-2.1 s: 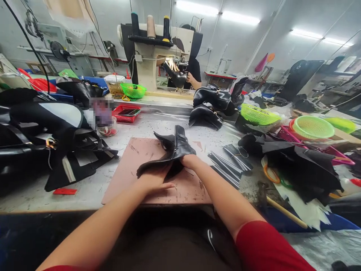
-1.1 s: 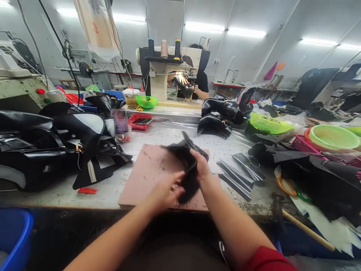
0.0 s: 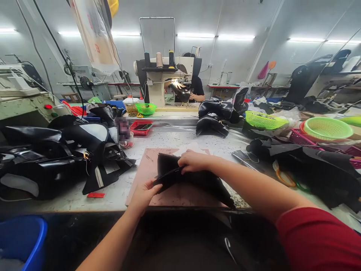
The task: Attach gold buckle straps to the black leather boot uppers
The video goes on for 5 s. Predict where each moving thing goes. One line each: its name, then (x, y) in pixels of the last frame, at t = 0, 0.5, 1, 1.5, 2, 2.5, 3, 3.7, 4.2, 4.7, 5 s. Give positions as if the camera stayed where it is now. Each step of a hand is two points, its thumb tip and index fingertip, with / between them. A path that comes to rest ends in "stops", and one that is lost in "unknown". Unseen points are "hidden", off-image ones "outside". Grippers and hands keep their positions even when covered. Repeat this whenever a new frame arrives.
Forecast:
black leather boot upper with gold buckle: (189, 178) (188, 179) (192, 175) (184, 154) (163, 169) (174, 159) (173, 164) (176, 163) (175, 162) stops
left hand: (163, 185)/(166, 183) (164, 187)/(166, 184) (170, 177)/(178, 175) (153, 165)/(158, 157) (159, 189)/(163, 171) (157, 176)/(170, 166) (152, 186)/(168, 174) (172, 192)/(175, 183) (167, 188)/(170, 175) (165, 184)/(172, 176) (179, 185)/(183, 181)
right hand: (181, 175)/(183, 173) (179, 175)/(179, 174) (198, 165)/(195, 162) (176, 169)/(171, 161) (162, 192)/(156, 174) (172, 181)/(166, 170) (182, 193)/(170, 181) (180, 178)/(176, 178) (175, 185)/(172, 173) (188, 195)/(179, 187) (197, 189)/(187, 182)

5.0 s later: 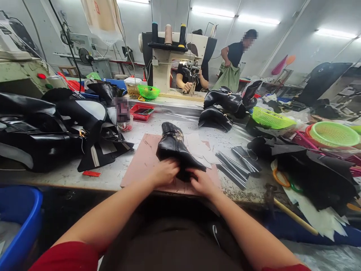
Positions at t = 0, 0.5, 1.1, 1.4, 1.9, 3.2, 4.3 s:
black leather boot upper with gold buckle: (175, 149) (175, 149) (176, 148) (176, 149) (175, 149) (175, 151) (170, 157)
left hand: (174, 174)/(178, 170) (180, 171)/(180, 171) (174, 190)/(179, 177) (176, 178)/(179, 173) (177, 174)/(178, 174) (174, 187)/(178, 178) (179, 168)/(183, 157)
right hand: (191, 179)/(183, 171) (187, 173)/(183, 170) (193, 177)/(183, 173) (190, 180)/(180, 175) (183, 173)/(181, 174) (191, 183)/(180, 177) (181, 173)/(172, 168)

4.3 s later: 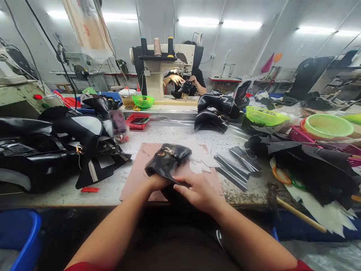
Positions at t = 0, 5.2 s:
black leather boot upper with gold buckle: (168, 166) (185, 108)
left hand: (178, 176)/(181, 164) (157, 188)/(152, 162)
right hand: (179, 183)/(170, 179) (230, 162)/(216, 137)

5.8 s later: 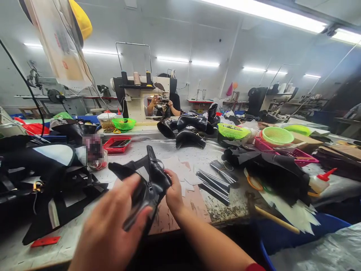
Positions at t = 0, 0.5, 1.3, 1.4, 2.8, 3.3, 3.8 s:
black leather boot upper with loose buckle strap: (144, 187) (128, 205) (121, 209) (121, 209) hidden (120, 203) (119, 208)
white heel stiffener sheet: hidden (179, 188) (170, 222) (170, 219) (127, 231) (159, 195) (123, 221)
left hand: (146, 209)/(140, 179) (164, 220)/(157, 199) (154, 232)/(157, 219) (156, 232)/(160, 216) unknown
right hand: (166, 183)/(162, 171) (175, 177)/(177, 168) (184, 204)/(174, 187) (177, 207)/(170, 191) (141, 220)/(129, 210) (164, 183)/(161, 180) (138, 216)/(130, 212)

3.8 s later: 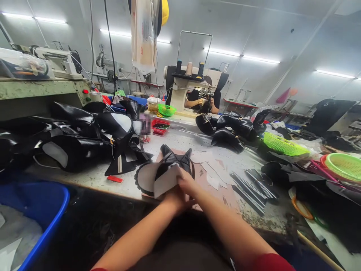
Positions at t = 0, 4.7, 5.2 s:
black leather boot upper with loose buckle strap: (164, 170) (205, 160) (193, 158)
right hand: (178, 181)/(172, 176) (193, 173)/(192, 170) (189, 173)/(190, 172)

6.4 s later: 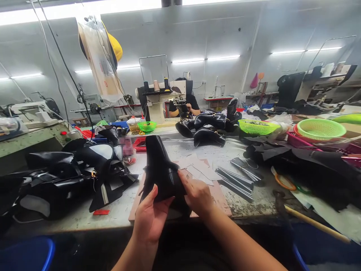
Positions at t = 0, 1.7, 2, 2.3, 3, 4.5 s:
black leather boot upper with loose buckle strap: (163, 176) (169, 185) (164, 186) (162, 194) (159, 219) (154, 201)
left hand: (158, 186)/(161, 178) (163, 204)/(156, 191) (121, 198)/(125, 189) (127, 176)/(150, 183) (153, 237)/(163, 232) (164, 229)/(161, 219)
right hand: (187, 188)/(177, 170) (189, 179)/(182, 175) (185, 182)/(186, 170) (181, 202)/(177, 191) (195, 205)/(186, 209) (176, 218)/(174, 221)

